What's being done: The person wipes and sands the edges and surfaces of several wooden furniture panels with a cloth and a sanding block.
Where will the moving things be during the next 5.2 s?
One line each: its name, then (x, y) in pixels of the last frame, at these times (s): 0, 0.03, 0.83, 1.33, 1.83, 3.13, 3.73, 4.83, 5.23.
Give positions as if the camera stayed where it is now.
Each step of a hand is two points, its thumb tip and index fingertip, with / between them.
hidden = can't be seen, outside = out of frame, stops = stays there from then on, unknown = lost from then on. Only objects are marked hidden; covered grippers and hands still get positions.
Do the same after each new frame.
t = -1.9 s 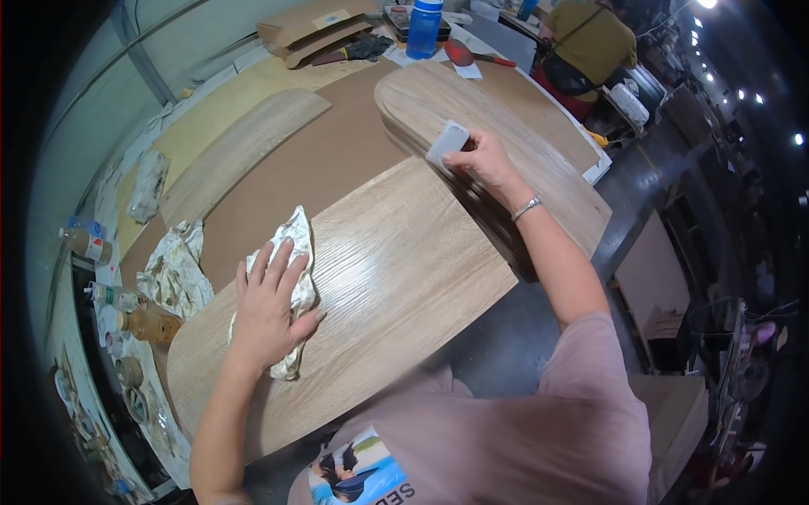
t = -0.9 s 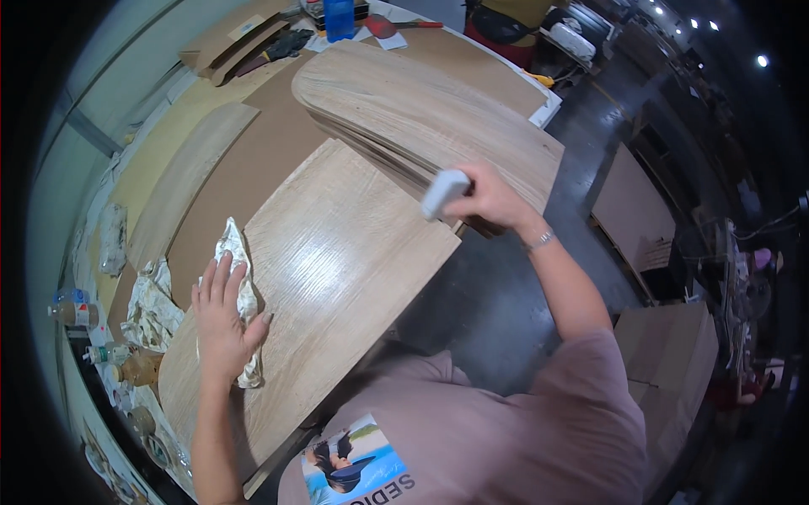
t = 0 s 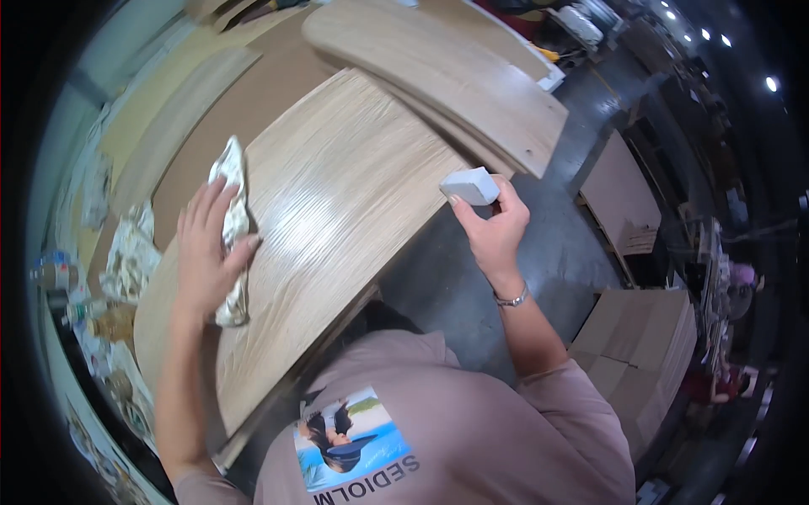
white stained wiping cloth: (231, 230) (225, 234) (190, 271) (188, 270) (235, 266) (318, 214) (209, 338) (232, 394) (209, 465)
light gray sanding block: (469, 187) (461, 196) (208, 482) (238, 426) (280, 256) (133, 355) hidden (194, 450) (194, 450)
left hand: (241, 248)/(226, 194) (231, 252)/(215, 197) (192, 267)/(172, 229) (190, 266)/(169, 231) (252, 280)/(222, 242) (131, 342)/(125, 336) (181, 430)/(165, 430) (260, 414)/(260, 397) (203, 488)/(188, 474)
right hand: (454, 196)/(466, 183) (445, 207)/(458, 193) (232, 471)/(208, 464) (253, 417)/(233, 408) (286, 266)/(281, 234) (355, 232)/(312, 216) (241, 352)/(224, 342) (199, 215)/(208, 192) (207, 243)/(190, 206)

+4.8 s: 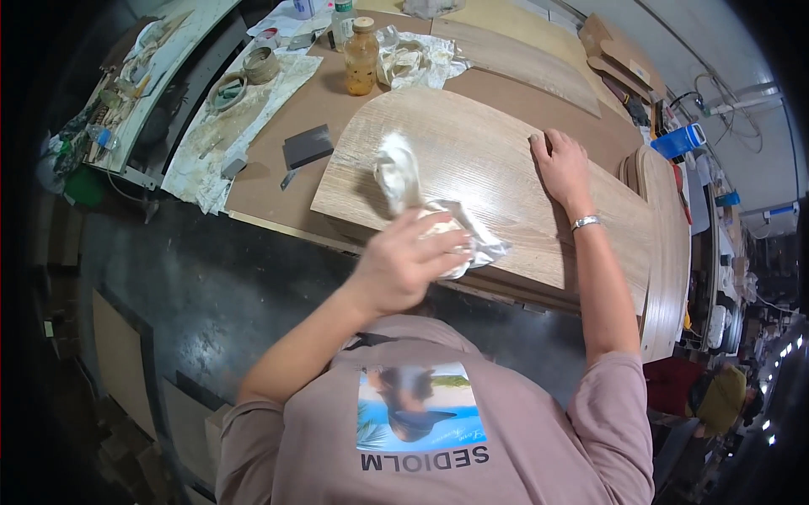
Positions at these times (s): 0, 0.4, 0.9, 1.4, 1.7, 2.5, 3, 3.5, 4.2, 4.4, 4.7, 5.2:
white stained wiping cloth: (430, 215) (314, 196) (256, 243) (241, 265) (263, 306) (294, 141) (266, 248) (241, 259) (316, 200) (319, 200) (317, 201) (312, 200)
light gray sanding block: (234, 168) (234, 168) (234, 168) (234, 168) (234, 168) (234, 168) (234, 168) (223, 107) (397, 60) (381, 48) (407, 54) (485, 75)
wooden panel with a rounded corner: (493, 189) (493, 189) (513, 217) (564, 111) (511, 140) (481, 172) (394, 116) (394, 116) (439, 133) (446, 137) (448, 140) (445, 149)
left hand: (419, 250)/(442, 246) (262, 188)/(286, 164) (199, 243)/(217, 207) (167, 268)/(190, 225) (204, 307)/(213, 277) (302, 130)/(300, 110) (278, 210)/(278, 217) (246, 229)/(248, 232) (352, 170)/(343, 173) (354, 172)/(343, 175) stops
right hand: (537, 138)/(547, 138) (530, 155)/(545, 129) (519, 283)/(514, 243) (616, 112)/(632, 117) (557, 76)/(574, 85) (509, 129)/(525, 114) (258, 154)/(252, 138) (235, 109)/(241, 94) (397, 68)/(411, 68) (384, 60)/(398, 54) (407, 68)/(424, 65) (483, 91)/(493, 97)

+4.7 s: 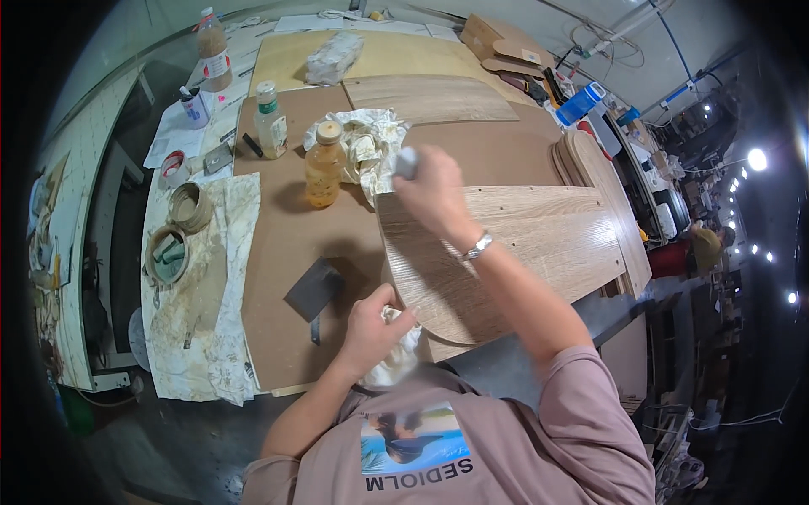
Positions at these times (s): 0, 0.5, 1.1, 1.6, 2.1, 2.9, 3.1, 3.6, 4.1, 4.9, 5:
white stained wiping cloth: (394, 350) (390, 352) (381, 355) (532, 245) (537, 235) (541, 233) stops
light gray sanding block: (406, 164) (482, 163) (571, 169) (604, 175) (611, 179) (616, 198) (611, 188) (628, 228) (640, 278) (635, 277) (629, 282)
wooden panel with a rounded corner: (508, 255) (494, 256) (503, 254) (555, 241) (542, 242) (530, 246) stops
left hand: (415, 309)/(402, 311) (409, 313)/(401, 314) (384, 314)/(382, 308) (541, 278)/(541, 250) (557, 279)/(557, 252) (557, 277)/(552, 251) (557, 276)/(554, 250) (554, 274)/(554, 248) stops
right hand: (401, 175)/(414, 165) (475, 174)/(484, 175) (558, 173)/(564, 174) (591, 178)/(593, 178) (605, 177)/(603, 176) (609, 202)/(606, 194) (605, 194)/(602, 186) (622, 238)/(618, 229) (632, 281)/(635, 274) (626, 278)/(630, 275) (623, 281)/(629, 277)

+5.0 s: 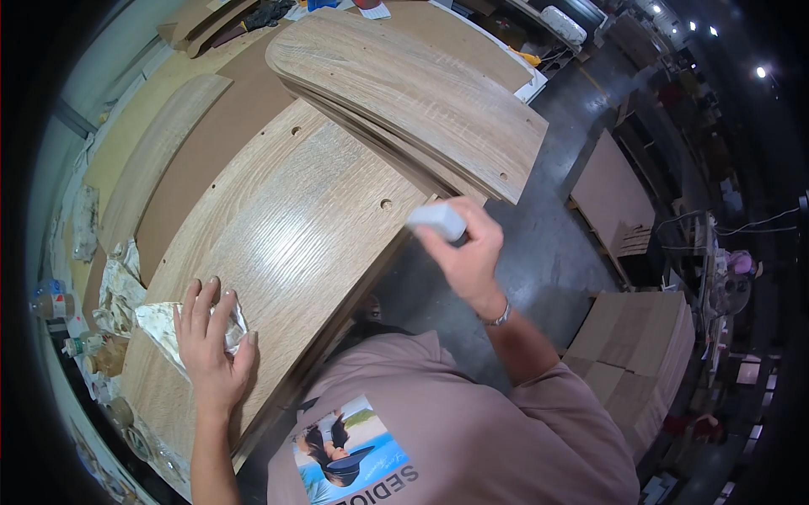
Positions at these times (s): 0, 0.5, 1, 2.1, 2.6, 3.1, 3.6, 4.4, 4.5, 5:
white stained wiping cloth: (187, 331) (185, 329) (140, 344) (180, 426) (164, 383) (160, 320) stops
light gray sanding block: (436, 222) (400, 250) (305, 365) (223, 432) (148, 463) (184, 462) (114, 386) (224, 473) (249, 477) (240, 467)
wooden panel with a rounded corner: (273, 263) (273, 263) (264, 294) (224, 319) stops
left hand: (247, 337)/(229, 298) (236, 341)/(220, 298) (149, 347)/(132, 322) (218, 436)/(192, 412) (149, 476)/(137, 461) (188, 466)/(172, 460) (119, 387)/(108, 380) (233, 476)/(214, 475) (251, 481)/(232, 484) (248, 464)/(236, 475)
right hand: (424, 225)/(437, 206) (384, 260)/(396, 248) (297, 366)/(305, 357) (228, 425)/(211, 413) (195, 405)/(163, 386) (160, 340)/(149, 314) (163, 334)/(147, 313) (159, 336)/(147, 314) stops

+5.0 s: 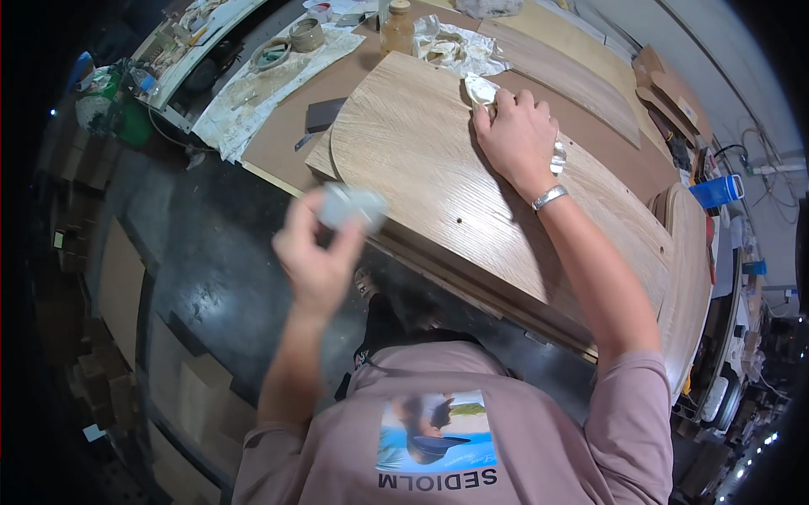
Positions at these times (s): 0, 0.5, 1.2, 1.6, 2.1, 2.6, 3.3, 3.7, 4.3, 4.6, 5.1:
white stained wiping cloth: (503, 114) (501, 113) (496, 114) (509, 115) (350, 81) (403, 39) (389, 145) (595, 305) (542, 244) (440, 326) (446, 326)
light gray sanding block: (351, 207) (295, 152) (388, 34) (277, 92) (246, 112) stops
wooden panel with a rounded corner: (493, 177) (493, 177) (493, 177) (493, 177) (493, 177) (493, 177) (493, 177) (493, 177) (493, 177) (512, 203) (519, 221)
left hand: (362, 220)/(336, 199) (305, 163)/(294, 145) (393, 41)/(396, 30) (276, 102)/(279, 84) (359, 165)/(389, 89) (386, 73)/(413, 52) (394, 70)/(414, 48) (406, 138)/(436, 107) (475, 271)/(520, 223) (437, 294)/(453, 298) (461, 281)/(468, 283)
right hand: (482, 110)/(502, 106) (483, 115)/(502, 108) (487, 120)/(502, 100) (504, 123)/(515, 102) (415, 85)/(439, 56) (495, 163)/(521, 140) (349, 212)/(359, 167) (561, 337)/(574, 306) (559, 267)/(566, 231) (668, 234)/(670, 240) (663, 273)/(663, 273)

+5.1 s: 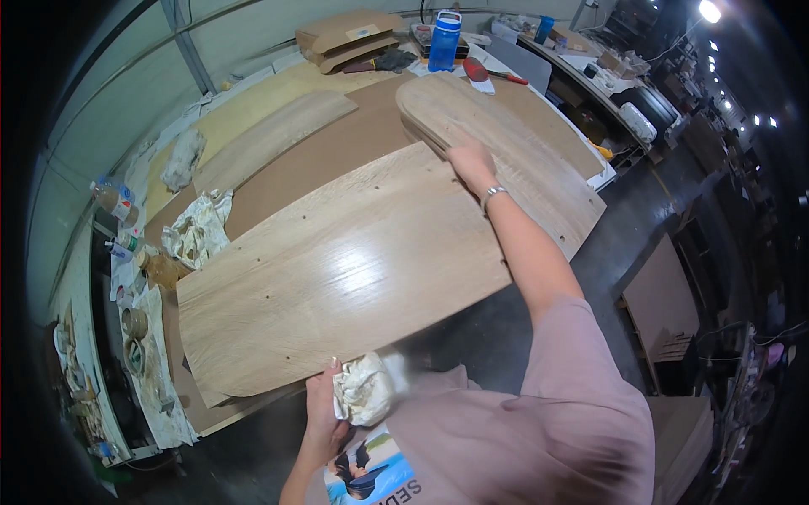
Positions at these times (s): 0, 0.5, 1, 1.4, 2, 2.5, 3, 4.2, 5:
white stained wiping cloth: (368, 389) (435, 268) (463, 179) (389, 193) (320, 244) (265, 278) (290, 235) (259, 254) (251, 258)
light gray sanding block: (166, 404) hidden hidden hidden hidden hidden hidden (148, 375) (174, 398)
wooden panel with a rounded corner: (344, 268) (457, 190) (495, 168) (497, 176) (481, 165) (480, 139) stops
left hand: (337, 361)/(348, 353) (414, 215)/(419, 231) (453, 142)/(457, 147) (359, 169)/(361, 160) (290, 230)/(293, 218) (229, 295)/(230, 280) (155, 420)/(157, 409) (160, 374)/(152, 370) (191, 402)/(182, 386)
right hand: (457, 153)/(461, 151) (607, 199)/(601, 202) (604, 195)/(603, 201) (604, 208)/(616, 212) (578, 201)/(589, 201) (417, 205)/(422, 161) (292, 231)/(275, 215) (269, 269)/(262, 248) (260, 274)/(254, 255)

